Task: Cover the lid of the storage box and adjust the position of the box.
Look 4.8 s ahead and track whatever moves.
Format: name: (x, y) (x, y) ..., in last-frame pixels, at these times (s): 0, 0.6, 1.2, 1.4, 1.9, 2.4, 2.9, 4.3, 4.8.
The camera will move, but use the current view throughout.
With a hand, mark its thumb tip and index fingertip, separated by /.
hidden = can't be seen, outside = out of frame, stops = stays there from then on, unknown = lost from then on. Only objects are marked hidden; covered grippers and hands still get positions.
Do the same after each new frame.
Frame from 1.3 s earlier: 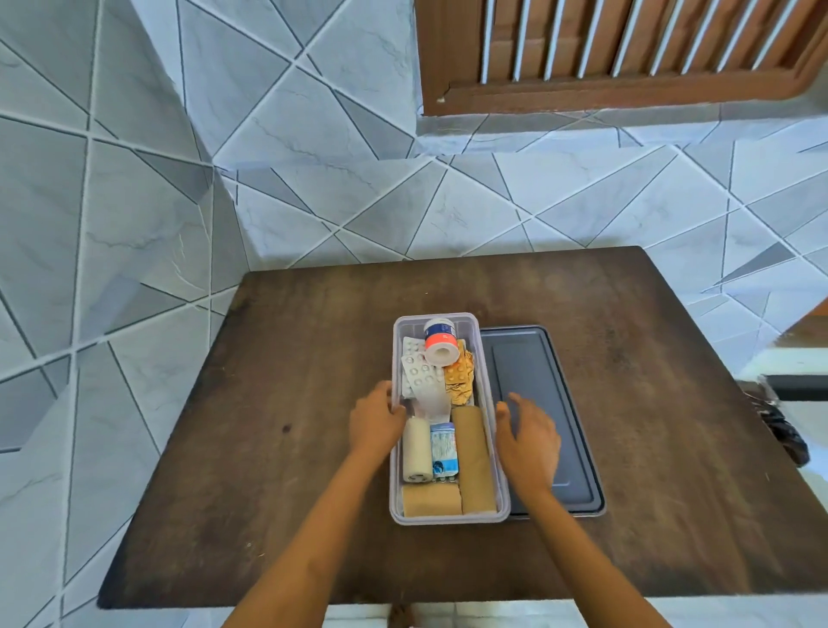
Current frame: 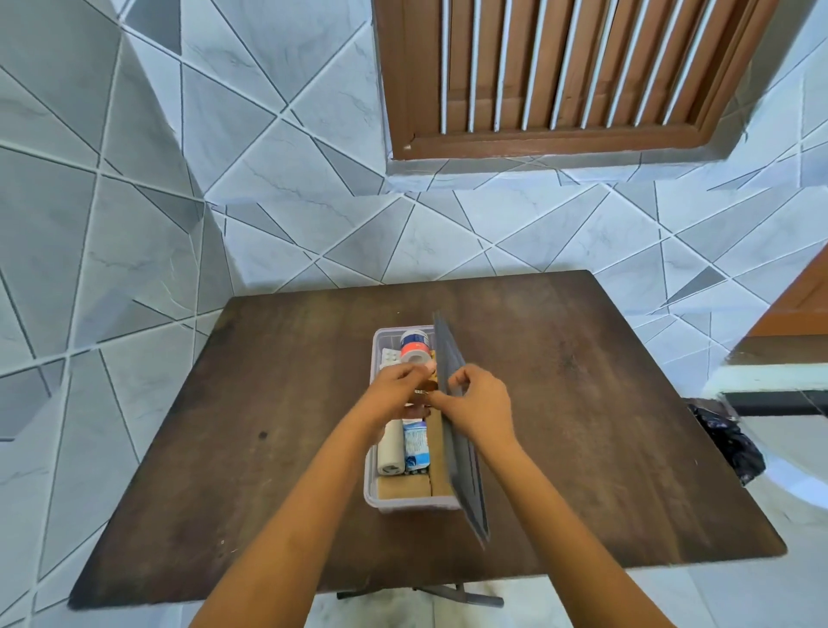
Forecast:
dark gray plastic lid: (459, 430) (417, 400) (412, 412) stops
clear plastic storage box: (414, 421) (414, 421) (408, 424) (409, 421) (408, 410) (409, 410) (407, 406) (414, 397) (415, 399)
left hand: (432, 366)/(440, 380) (376, 376)/(372, 360) (371, 408)/(365, 385) (373, 408)/(366, 384) (370, 435)/(359, 411) (368, 419)/(368, 416) (375, 401)/(378, 408) (378, 321)/(381, 339) (382, 337)/(386, 351)
right hand: (430, 392)/(447, 390) (443, 427)/(469, 400) (466, 438)/(469, 420) (465, 439)/(467, 430) (464, 441)/(462, 437) (464, 423)/(455, 426) (459, 404)/(454, 415) (442, 314)/(446, 334) (438, 327)/(435, 343)

